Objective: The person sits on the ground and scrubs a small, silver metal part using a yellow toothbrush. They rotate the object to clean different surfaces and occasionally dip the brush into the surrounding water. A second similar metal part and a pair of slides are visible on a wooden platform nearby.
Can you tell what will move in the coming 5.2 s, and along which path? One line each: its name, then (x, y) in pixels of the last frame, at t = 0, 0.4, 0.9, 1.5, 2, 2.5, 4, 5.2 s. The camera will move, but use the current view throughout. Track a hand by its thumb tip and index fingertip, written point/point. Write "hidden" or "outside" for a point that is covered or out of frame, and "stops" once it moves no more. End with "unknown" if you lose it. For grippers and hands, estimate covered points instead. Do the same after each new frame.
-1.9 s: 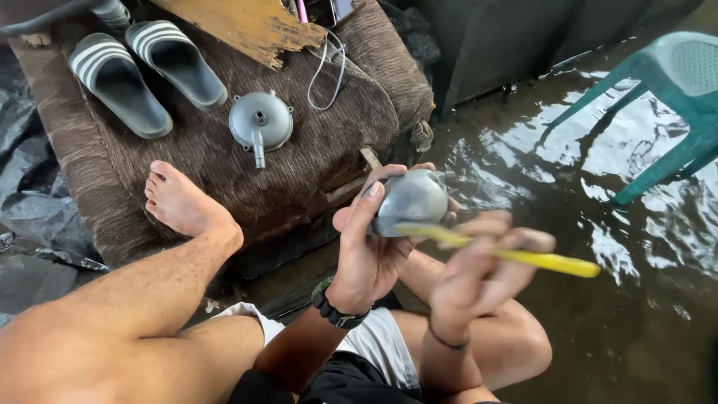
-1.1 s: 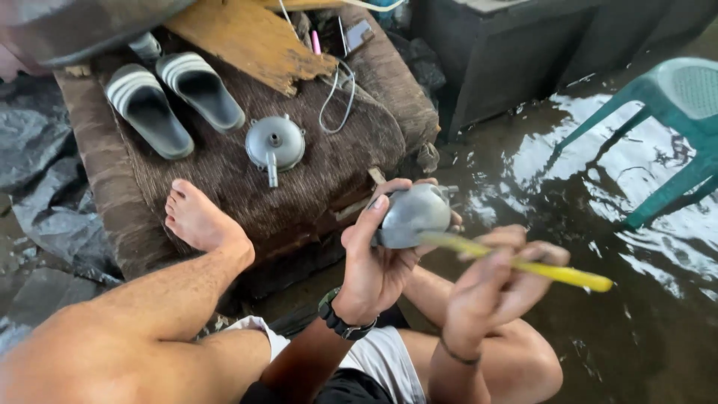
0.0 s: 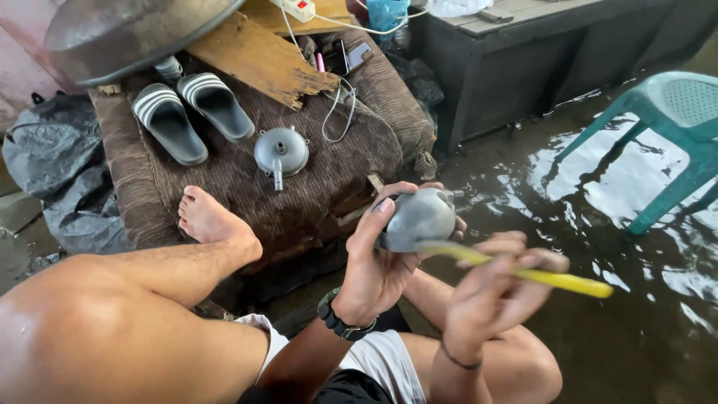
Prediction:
silver dome-shaped metal part: (418, 219) (415, 218) (423, 223) (406, 217) stops
yellow toothbrush: (516, 270) (515, 266) (493, 274) (476, 259) (466, 257) (490, 251) (479, 251) (472, 252)
left hand: (391, 203)/(415, 192) (387, 205)/(409, 193) (392, 206)/(417, 200) (376, 206)/(399, 195) (378, 203)/(400, 193) stops
right hand: (514, 260)/(523, 262) (519, 252)/(522, 261) (480, 259)/(499, 270) (469, 246)/(484, 256) (452, 244)/(471, 253) (487, 236)/(494, 245) (468, 235)/(483, 246) (463, 237)/(477, 248)

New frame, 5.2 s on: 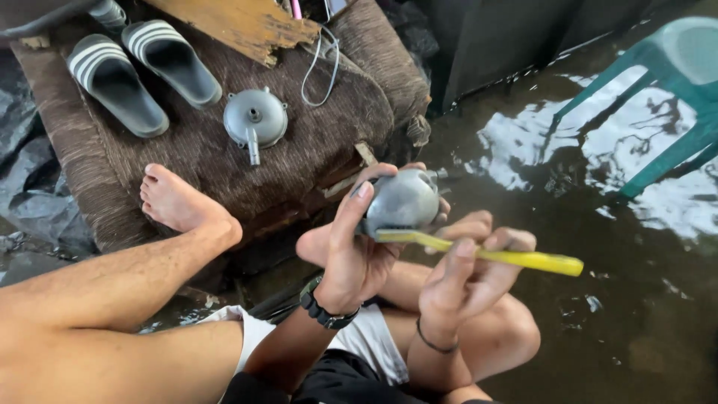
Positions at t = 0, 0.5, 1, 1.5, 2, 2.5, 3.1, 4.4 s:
silver dome-shaped metal part: (402, 202) (390, 204) (391, 202) (399, 205) (399, 212) (402, 214) (404, 216) (421, 206)
yellow toothbrush: (481, 254) (487, 246) (493, 236) (478, 247) (498, 249) (514, 242) (518, 240) (516, 248)
left hand: (369, 188)/(393, 175) (356, 188)/(381, 176) (357, 186)/(381, 174) (366, 193)/(391, 178) (370, 200)/(394, 186) (375, 201)/(395, 188) (377, 201)/(399, 190) (399, 189)/(421, 179)
right hand: (471, 237)/(486, 247) (481, 232)/(494, 232) (487, 227)/(501, 226) (470, 237)/(487, 241) (494, 236)/(522, 223) (519, 232)/(528, 234) (524, 231)/(529, 235) (516, 231)/(527, 246)

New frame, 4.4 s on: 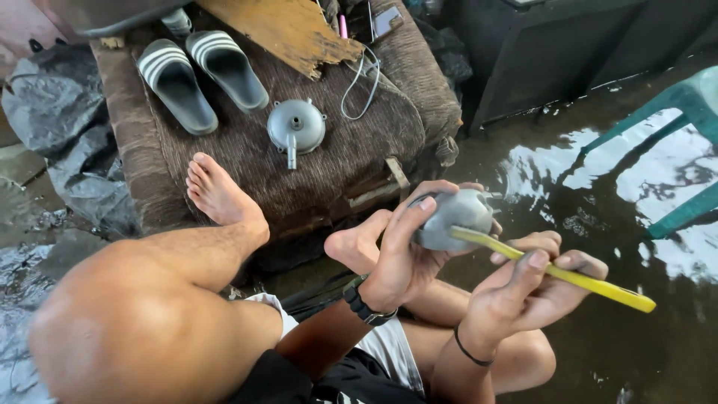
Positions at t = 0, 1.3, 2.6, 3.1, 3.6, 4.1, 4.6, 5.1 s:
silver dome-shaped metal part: (454, 219) (428, 212) (435, 219) (436, 221) stops
yellow toothbrush: (544, 266) (532, 246) (514, 256) (509, 257) (516, 257) (536, 251) (536, 257) (503, 263)
left hand: (435, 201)/(457, 194) (401, 195)/(422, 188) (408, 203)/(434, 197) (415, 206)/(436, 201) (414, 208)/(438, 204) (417, 215)/(442, 211) (410, 217)/(434, 211) (412, 212)/(434, 209)
right hand: (546, 250)/(554, 265) (534, 232)/(541, 243) (520, 243)/(527, 244) (500, 239)/(513, 249) (509, 241)/(522, 252) (544, 239)/(548, 248) (538, 244)/(546, 252) (501, 246)/(511, 254)

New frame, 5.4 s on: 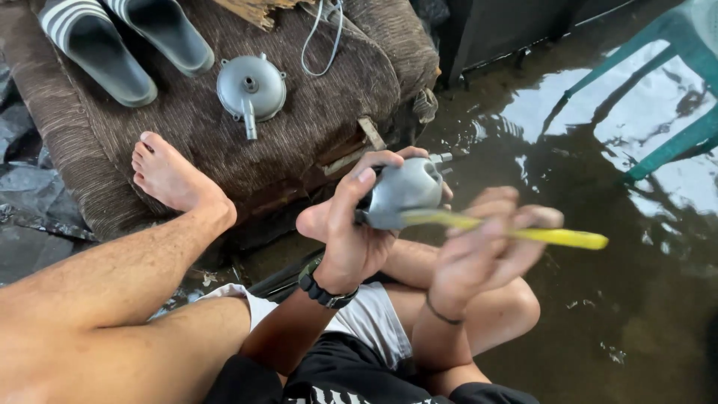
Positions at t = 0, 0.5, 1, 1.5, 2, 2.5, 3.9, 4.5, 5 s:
silver dome-shaped metal part: (404, 192) (394, 188) (393, 182) (395, 177) (390, 173) (388, 168) (389, 167) (370, 148) (345, 135)
yellow toothbrush: (501, 230) (474, 242) (492, 234) (511, 224) (468, 227) (468, 223) (460, 221) (470, 175) (442, 163)
left hand: (373, 175)/(400, 167) (354, 165)/(384, 161) (358, 156)/(381, 152) (359, 154)/(382, 148) (352, 153)/(379, 146) (350, 153)/(373, 143) (352, 147)/(380, 140) (334, 133)/(363, 116) (306, 125)/(330, 101)
right hand: (504, 214)/(511, 223) (461, 226)/(478, 233) (475, 215)/(495, 227) (505, 203)/(520, 214) (454, 212)/(478, 217) (453, 206)/(476, 212) (451, 206)/(465, 214) (436, 299)/(478, 145) (438, 170)/(442, 137)

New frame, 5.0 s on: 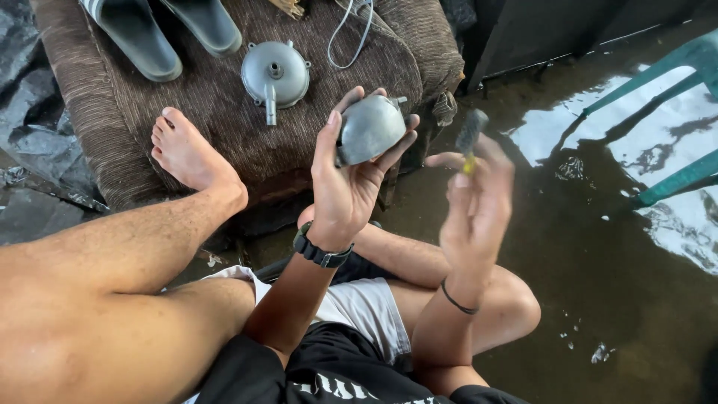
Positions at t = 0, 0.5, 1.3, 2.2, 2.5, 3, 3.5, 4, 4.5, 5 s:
silver dome-shaped metal part: (371, 129) (359, 127) (371, 138) (379, 152) (382, 152) (383, 156) (374, 154) (375, 148) (370, 138) (372, 138)
yellow toothbrush: (468, 166) (392, 168) (420, 175) (419, 183) (419, 184) (427, 182) (424, 179) (410, 191) (385, 188) (392, 187)
left hand: (335, 115)/(360, 94) (327, 119)/(346, 97) (336, 125)/(363, 107) (358, 140)/(381, 125) (361, 150)/(382, 135) (358, 155)/(382, 141) (344, 146)/(366, 131) (341, 137)/(363, 122) (336, 129)/(354, 112) (335, 130)/(351, 117)
right hand: (464, 172)/(470, 141) (394, 185)/(395, 149) (420, 182)/(420, 156) (415, 178)/(412, 191) (412, 186)/(413, 196) (421, 178)/(421, 190) (417, 178)/(420, 181) (399, 184)/(405, 203) (378, 187)/(385, 199) (381, 184)/(386, 191)

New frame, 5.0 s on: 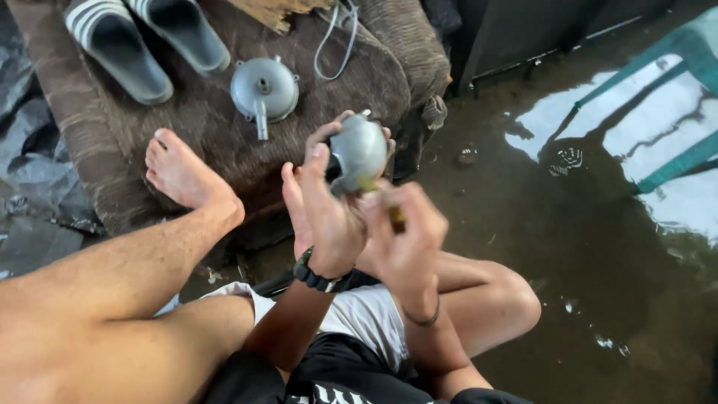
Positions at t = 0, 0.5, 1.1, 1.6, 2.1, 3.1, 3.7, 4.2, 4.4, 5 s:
silver dome-shaped metal part: (358, 151) (357, 149) (360, 150) (376, 158) (396, 160) (391, 167) (385, 166) (386, 167) (389, 167) (394, 171)
yellow toothbrush: (380, 199) (386, 191) (392, 188) (417, 191) (432, 192) (421, 203) (415, 204) (423, 201) (422, 203) (442, 194)
left hand: (321, 146)/(336, 132) (331, 141)/(337, 131) (320, 143)/(340, 131) (342, 144)/(362, 129) (369, 155)/(386, 130) (359, 162)/(377, 139) (355, 160)/(375, 139) (357, 162)/(373, 136) (359, 164)/(378, 141) (368, 159)/(385, 144)
right hand: (369, 197)/(375, 203) (381, 182)/(380, 200) (386, 184)/(390, 199) (409, 190)/(415, 203) (425, 185)/(423, 201) (416, 200)/(418, 222) (408, 195)/(409, 217) (421, 193)/(418, 207) (414, 197)/(412, 209) (429, 191)/(428, 190)

